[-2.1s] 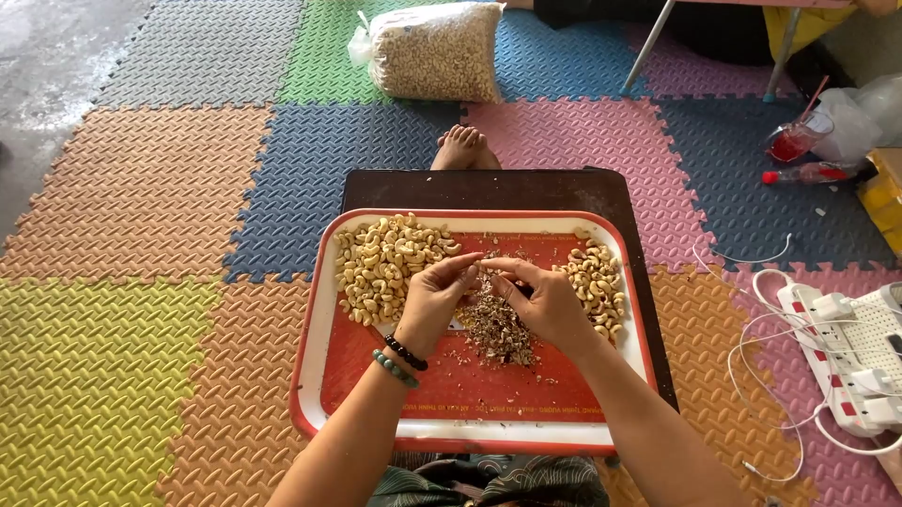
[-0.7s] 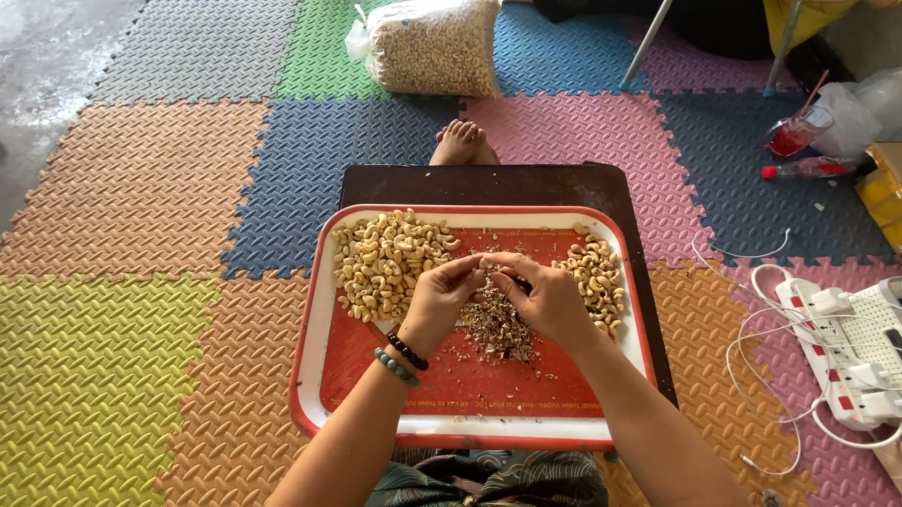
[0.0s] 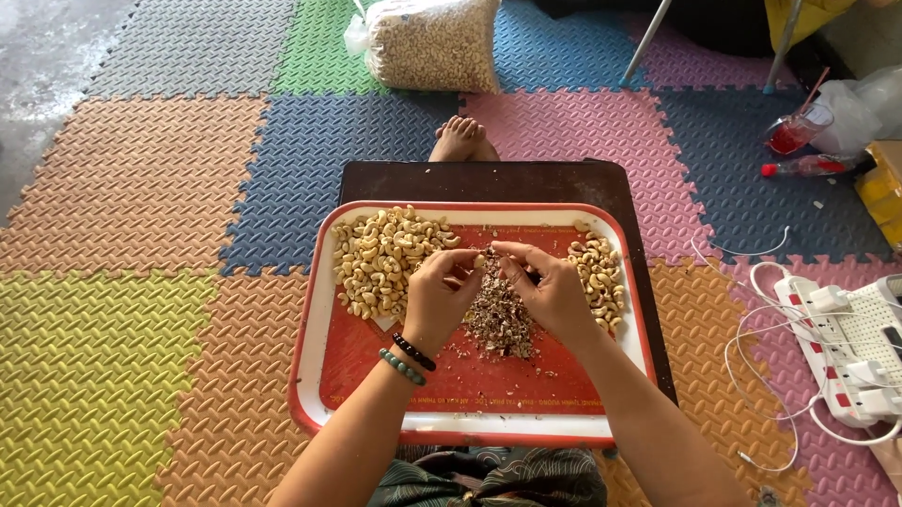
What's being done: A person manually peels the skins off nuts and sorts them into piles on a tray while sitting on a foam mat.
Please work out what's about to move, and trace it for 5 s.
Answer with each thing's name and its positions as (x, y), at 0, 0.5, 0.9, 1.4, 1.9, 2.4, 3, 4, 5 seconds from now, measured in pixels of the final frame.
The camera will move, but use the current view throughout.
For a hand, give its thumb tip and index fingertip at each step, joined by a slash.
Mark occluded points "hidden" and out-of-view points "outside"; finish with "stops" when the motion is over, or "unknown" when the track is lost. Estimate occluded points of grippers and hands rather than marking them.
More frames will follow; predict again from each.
small black-handled peeling knife: (527, 270) (559, 249) (580, 235) (579, 226) (536, 255) (524, 253) (526, 271) (535, 268) (515, 283)
left hand: (482, 269)/(477, 253) (476, 277)/(471, 260) (451, 263)/(454, 238) (473, 276)/(480, 257) (474, 273)/(487, 252) (480, 284)/(490, 275) (472, 267)/(478, 258) (483, 271)/(482, 254) (483, 276)/(481, 256)
right hand: (501, 262)/(492, 248) (493, 274)/(479, 265) (572, 240)/(574, 201) (570, 233)/(573, 193) (523, 257)/(524, 207) (506, 257)/(508, 221) (494, 274)/(500, 224) (498, 276)/(515, 223) (492, 273)/(484, 261)

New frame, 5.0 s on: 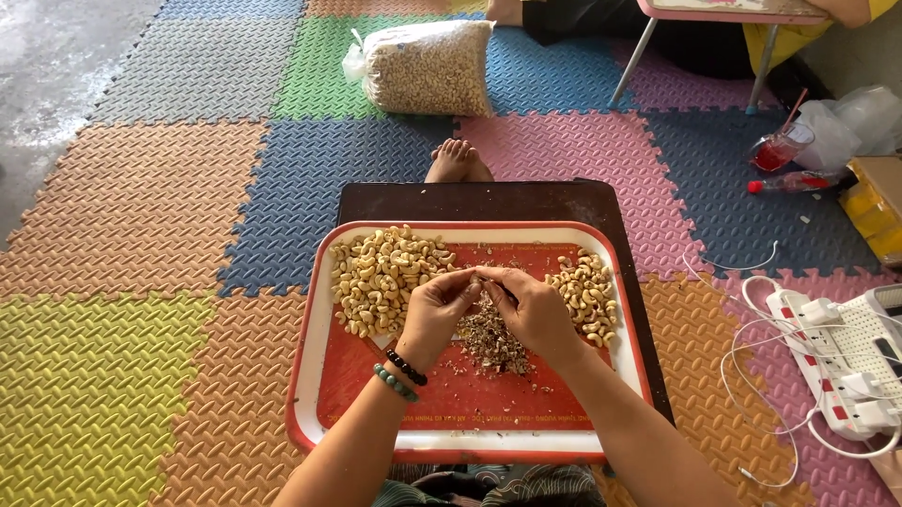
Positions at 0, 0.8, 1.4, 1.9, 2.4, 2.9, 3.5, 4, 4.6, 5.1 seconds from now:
small black-handled peeling knife: (507, 294) (506, 296) (512, 293) (517, 291) (517, 291) (517, 291) (592, 244) (552, 268) (527, 287) (516, 295)
left hand: (476, 288)/(474, 269) (476, 289)/(473, 272) (479, 289)/(477, 275) (476, 287)/(478, 269) (480, 290)/(472, 274) (473, 280)/(474, 272) (440, 263)/(447, 259) (481, 296)/(487, 279) (468, 276)/(475, 266) (464, 274)/(471, 267)
right hand: (484, 285)/(476, 273) (484, 286)/(476, 280) (490, 285)/(482, 278) (491, 287)/(481, 267) (492, 291)/(478, 273) (491, 282)/(480, 268) (574, 237)/(583, 199) (542, 279)/(537, 242) (502, 279)/(491, 260) (487, 293)/(477, 269)

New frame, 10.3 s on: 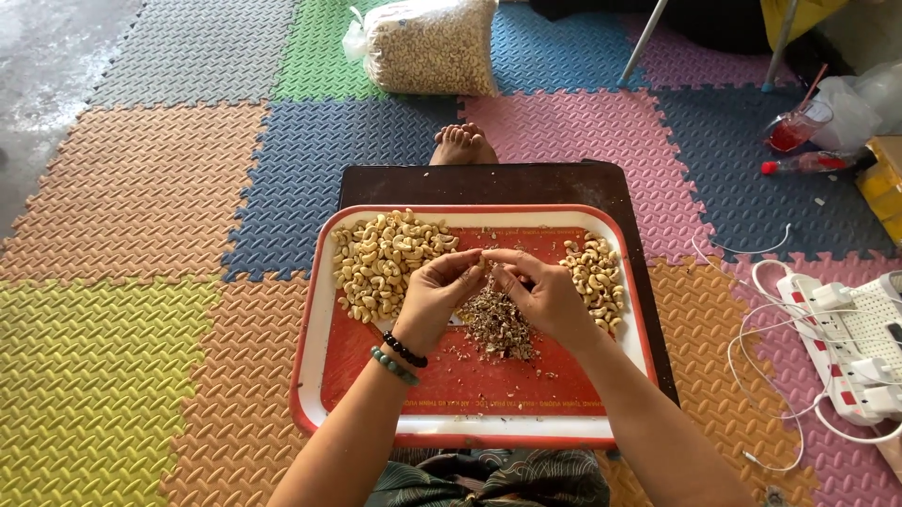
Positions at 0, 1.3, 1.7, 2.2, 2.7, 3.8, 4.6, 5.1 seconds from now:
small black-handled peeling knife: (521, 279) (593, 247) (577, 252) (568, 250) (559, 247) (507, 273) (526, 277) (519, 277)
left hand: (476, 268)/(476, 251) (451, 251)/(455, 248) (474, 264)/(477, 253) (491, 279)/(493, 258) (470, 278)/(485, 254) (477, 271)/(485, 267) (473, 262)/(478, 257) (479, 268)/(480, 259)
right hand: (495, 272)/(484, 256) (581, 254)/(578, 220) (559, 257)/(562, 219) (531, 256)/(524, 216) (549, 256)/(545, 209) (497, 271)/(487, 232) (498, 263)/(489, 240) (490, 271)/(480, 260)

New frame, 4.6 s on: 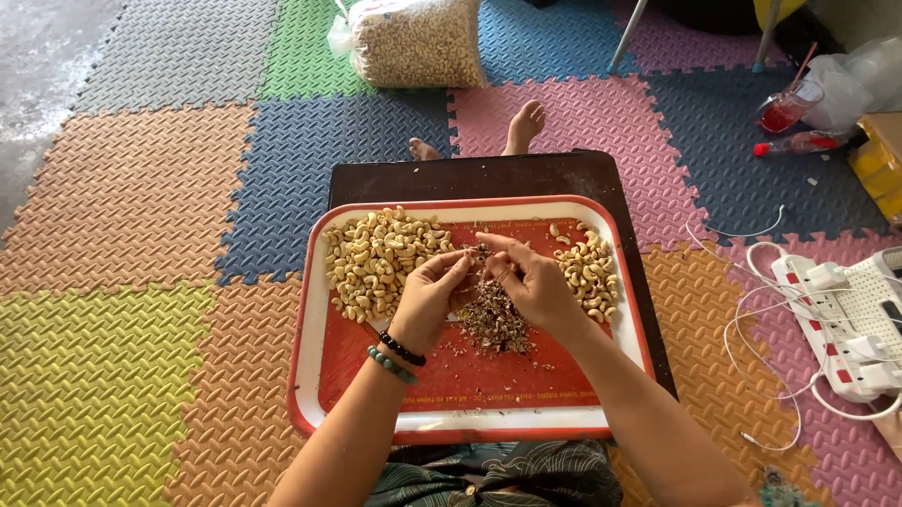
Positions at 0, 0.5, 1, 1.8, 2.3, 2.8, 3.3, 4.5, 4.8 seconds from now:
right hand: (489, 260)/(479, 237) (481, 268)/(470, 257) (484, 272)/(475, 267) (483, 270)/(474, 255) (486, 267)/(477, 253) (480, 266)/(472, 260) (485, 264)/(480, 258) (482, 270)/(475, 250) (481, 269)/(474, 252)

